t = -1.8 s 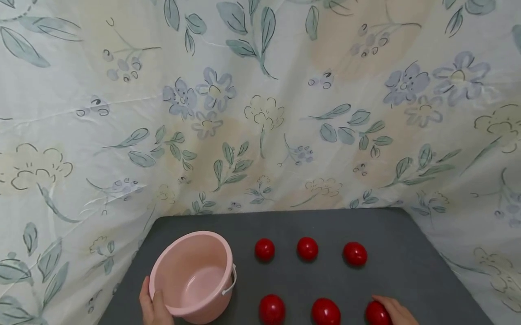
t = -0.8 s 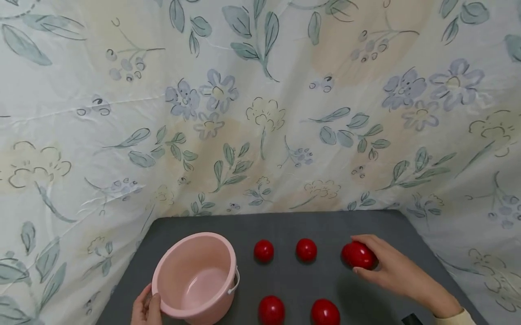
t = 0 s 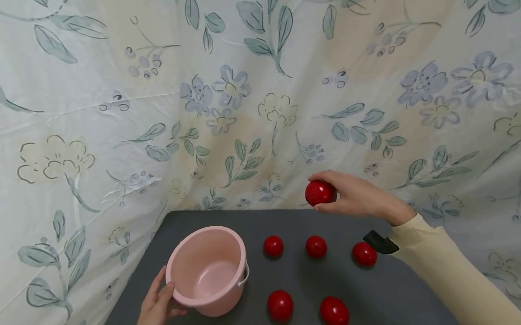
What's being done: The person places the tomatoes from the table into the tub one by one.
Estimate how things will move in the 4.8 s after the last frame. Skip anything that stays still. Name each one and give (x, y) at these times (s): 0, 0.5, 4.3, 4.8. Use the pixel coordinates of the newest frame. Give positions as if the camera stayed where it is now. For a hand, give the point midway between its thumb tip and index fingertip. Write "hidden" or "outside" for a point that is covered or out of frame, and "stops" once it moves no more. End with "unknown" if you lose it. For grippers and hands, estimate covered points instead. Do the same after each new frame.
red tomato: (321, 193) (286, 193) (230, 283) (230, 283)
right hand: (315, 197) (280, 196) (200, 258) (272, 239)

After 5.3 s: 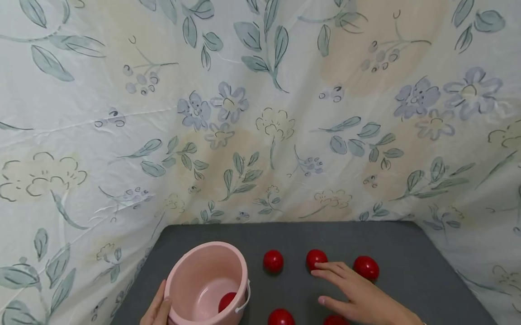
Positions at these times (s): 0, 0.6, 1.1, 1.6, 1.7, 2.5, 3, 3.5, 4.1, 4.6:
red tomato: (336, 320) hidden hidden outside outside (332, 314) (325, 244) (300, 190) (222, 223) (191, 246)
right hand: (316, 287) outside outside outside outside (325, 317) (320, 246) (296, 195) (216, 228) (188, 253)

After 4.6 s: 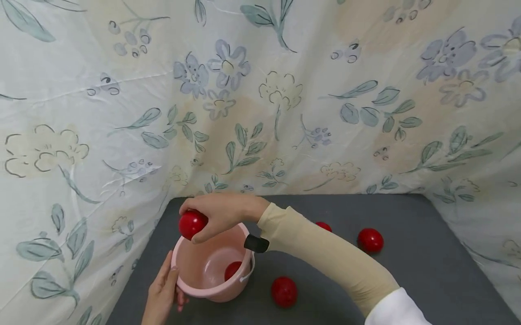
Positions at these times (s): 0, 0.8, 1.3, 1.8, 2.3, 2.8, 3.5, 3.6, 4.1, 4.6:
red tomato: (193, 225) (214, 262) (211, 280) (208, 283) (211, 284) (215, 280) stops
right hand: (190, 231) (214, 269) (213, 285) (210, 290) (213, 291) (196, 267) (284, 230) (285, 239) (273, 280) (276, 297)

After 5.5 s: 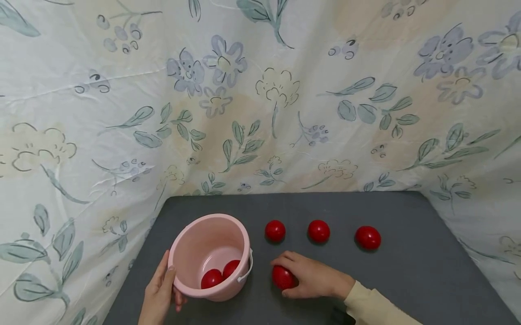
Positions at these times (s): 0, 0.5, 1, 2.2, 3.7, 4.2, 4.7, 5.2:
red tomato: (284, 276) (280, 238) (266, 202) (215, 256) hidden (229, 252) stops
right hand: (278, 282) (275, 246) (260, 208) (214, 265) (210, 269) (206, 244) (277, 218) (351, 201)

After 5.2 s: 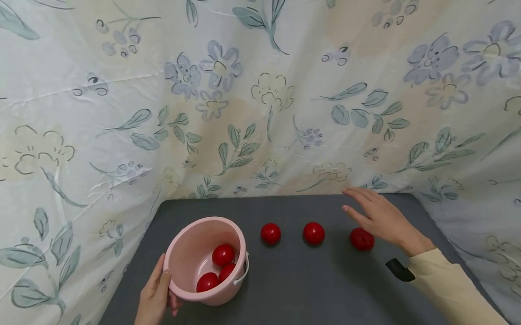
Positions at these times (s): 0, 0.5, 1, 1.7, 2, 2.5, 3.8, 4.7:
red tomato: (362, 239) (362, 239) (361, 238) (355, 229) (344, 215) (300, 196) (204, 237) (208, 265)
right hand: (344, 203) (354, 225) (356, 239) (351, 230) (339, 216) (296, 199) (199, 244) (208, 275)

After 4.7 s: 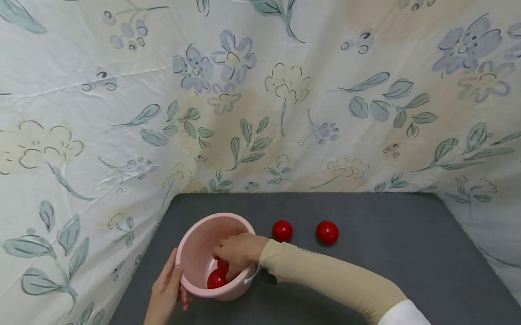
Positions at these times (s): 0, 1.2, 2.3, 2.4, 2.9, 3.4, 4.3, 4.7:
red tomato: (327, 232) (327, 232) (327, 232) (327, 232) (327, 232) (328, 232) (323, 215) (320, 191)
right hand: (224, 275) (232, 214) (324, 214) (323, 218) (323, 234) (324, 235) (321, 217) (318, 194)

